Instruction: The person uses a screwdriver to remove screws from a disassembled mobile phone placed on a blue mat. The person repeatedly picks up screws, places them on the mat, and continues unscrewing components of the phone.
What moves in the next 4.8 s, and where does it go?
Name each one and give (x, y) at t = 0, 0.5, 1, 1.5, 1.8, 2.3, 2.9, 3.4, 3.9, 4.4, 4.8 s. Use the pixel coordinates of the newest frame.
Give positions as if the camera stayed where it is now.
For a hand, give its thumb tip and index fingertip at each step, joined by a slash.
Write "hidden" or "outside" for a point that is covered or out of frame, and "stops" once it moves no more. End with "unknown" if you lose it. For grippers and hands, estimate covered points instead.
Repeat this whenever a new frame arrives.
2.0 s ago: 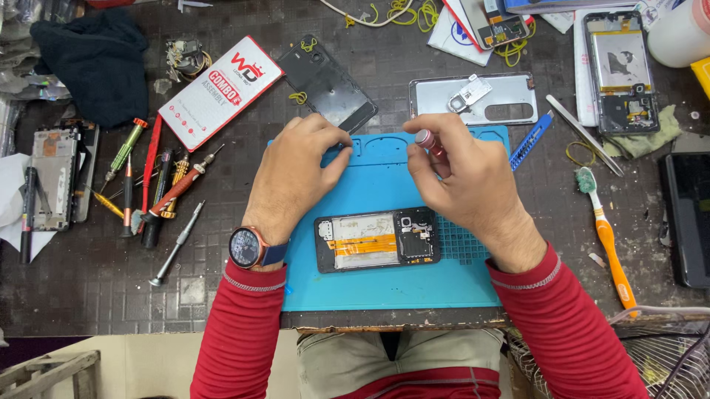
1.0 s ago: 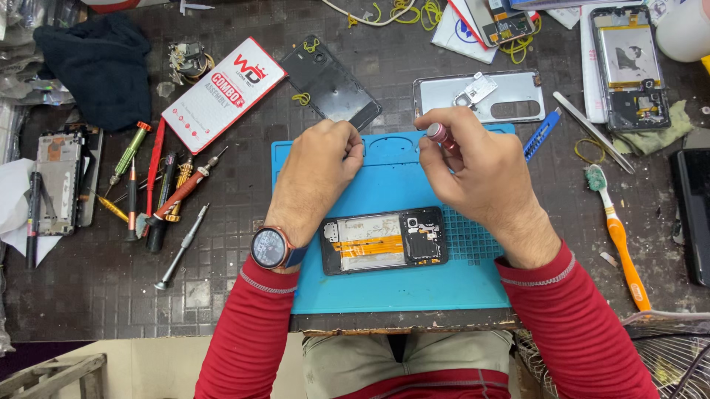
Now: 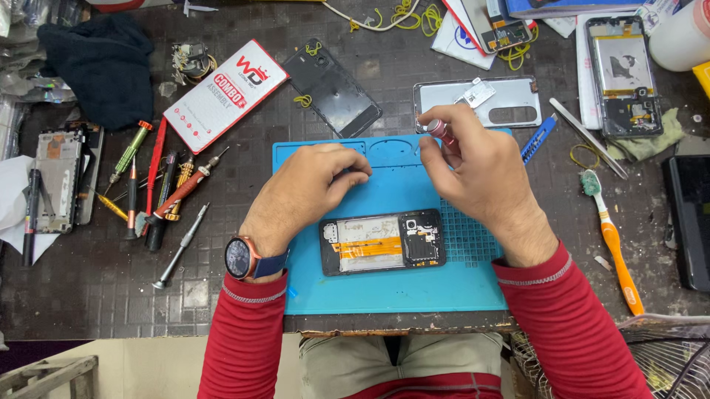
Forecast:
red metal precision screwdriver: (445, 134) (453, 114) (456, 109) (439, 119) (434, 124) (461, 124) (450, 132) (446, 139) (445, 141) stops
left hand: (362, 180)/(364, 173) (348, 156)/(359, 156) (330, 150)/(343, 150) (310, 174)/(307, 155) (319, 178)/(314, 153) (375, 162)/(386, 159) (378, 159)/(384, 152) (379, 160)/(379, 147) (377, 158)/(375, 144) stops
right hand: (423, 141)/(427, 118) (457, 123)/(445, 110) (459, 119)/(449, 106) (439, 130)/(435, 114) (433, 134)/(431, 119) (470, 119)/(478, 117) (414, 147)/(486, 82) (411, 154)/(472, 92) (409, 155)/(470, 96) (404, 155)/(466, 103) (404, 155)/(464, 99)

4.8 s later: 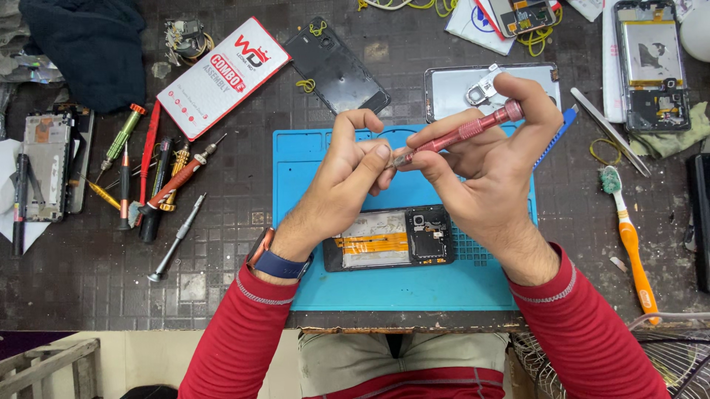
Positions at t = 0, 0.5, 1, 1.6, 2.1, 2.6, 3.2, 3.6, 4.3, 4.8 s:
red metal precision screwdriver: (458, 135) (460, 149) (470, 134) (495, 126) (487, 132) (486, 136) (459, 163) (445, 174) (445, 179) (463, 195)
tiny phone screw: hidden (424, 196) (424, 185) (421, 172) (409, 167) (412, 171) (433, 206) hidden hidden hidden
left hand: (385, 145)/(383, 132) (377, 135)/(385, 127) (419, 191)/(424, 182) (410, 169)/(418, 182) (402, 165)/(408, 187) (405, 166)/(411, 190) (337, 118)/(369, 114) (325, 112)/(359, 113) (326, 110)/(359, 112) (314, 105)/(348, 106)
right hand: (416, 148)/(487, 88) (464, 151)/(465, 98) (466, 125)/(486, 82) (496, 120)/(537, 73) (491, 127)/(536, 88) (483, 131)/(529, 95) (446, 168)/(452, 132) (435, 182)/(431, 151) (441, 186)/(429, 166) (425, 211)/(433, 191)

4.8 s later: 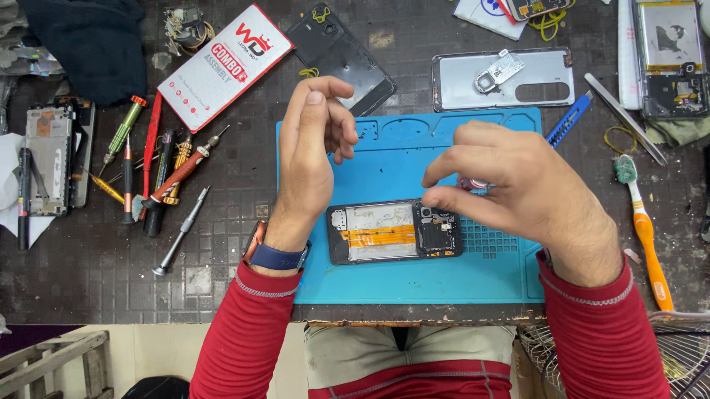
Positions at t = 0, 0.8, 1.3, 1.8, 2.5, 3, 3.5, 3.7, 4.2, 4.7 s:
red metal precision screwdriver: (467, 185) (461, 177) (468, 178) (472, 176) (467, 177) (465, 184) (467, 168) (472, 175) (463, 184) (461, 185)
left hand: (312, 93)/(347, 95) (314, 85)/(324, 85) (322, 114)/(318, 111) (335, 133)/(328, 131) (355, 132)/(350, 123) (355, 133)/(356, 124) (354, 133)/(354, 129) (348, 128)/(350, 126) (355, 135)/(349, 131) (353, 137)/(344, 135)
right hand: (428, 203)/(436, 182) (456, 193)/(446, 175) (432, 192)/(434, 172) (453, 183)/(432, 164) (467, 185)/(457, 172) (429, 196)/(411, 174) (455, 187)/(458, 169) (459, 197)/(476, 175) (442, 202)/(467, 180) (441, 206)/(460, 184)

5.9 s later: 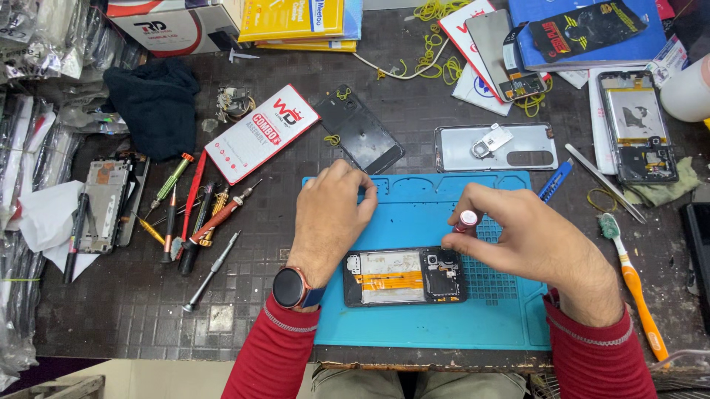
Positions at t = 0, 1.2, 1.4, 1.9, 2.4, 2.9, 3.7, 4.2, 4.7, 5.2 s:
red metal precision screwdriver: (463, 226) (458, 224) (462, 222) (462, 219) (464, 217) (463, 215) (491, 191) stops
left hand: (372, 190)/(366, 189) (376, 185)/(371, 184) (378, 188)/(373, 184) (407, 221)/(405, 212) (392, 209)/(381, 205) (397, 205)/(395, 201) (403, 200)/(411, 225) (404, 202)/(420, 220) (406, 201)/(412, 225) (405, 202)/(427, 217)
right hand: (446, 246)/(462, 225) (443, 243)/(457, 222) (446, 242)/(463, 220) (447, 241)/(461, 218) (447, 238)/(461, 217) (450, 239)/(445, 226) (456, 193)/(518, 161) (448, 198)/(509, 164) stops

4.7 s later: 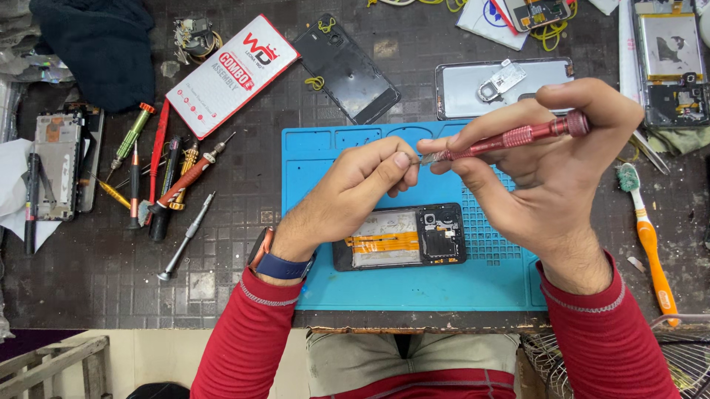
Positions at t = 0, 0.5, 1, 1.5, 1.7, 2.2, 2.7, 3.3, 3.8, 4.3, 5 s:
red metal precision screwdriver: (505, 141) (500, 144) (469, 182) (452, 203) (449, 205) (447, 203) (453, 201) (444, 203) (438, 202) (454, 217) (449, 214)
left hand: (402, 157)/(409, 184) (401, 157)/(426, 175) (384, 138)/(409, 145) (384, 136)/(404, 146) (393, 143)/(405, 149) (395, 146)/(408, 150) (390, 135)/(400, 139) (389, 162)/(386, 159) (394, 179)/(391, 173) (394, 177)/(389, 174) (396, 184)/(394, 179)
right hand: (454, 149)/(539, 97) (454, 153)/(535, 101) (464, 185)/(443, 151) (448, 216)/(439, 187) (445, 218)/(437, 191) (442, 218)/(434, 192) (430, 228)/(449, 191) (428, 214)/(427, 186) (433, 220)/(399, 157) (423, 226)/(429, 206) (422, 225)/(432, 206)

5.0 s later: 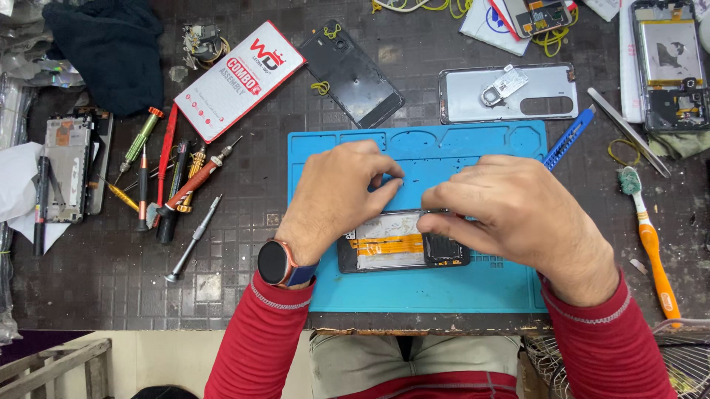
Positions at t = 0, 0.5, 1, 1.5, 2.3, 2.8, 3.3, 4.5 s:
right hand: (424, 226)/(433, 206) (430, 235)/(458, 210) (420, 235)/(461, 213) (439, 227)/(442, 208) (456, 232)/(439, 215) (458, 234)/(438, 216) (454, 229)/(430, 206) (445, 226)/(427, 197)

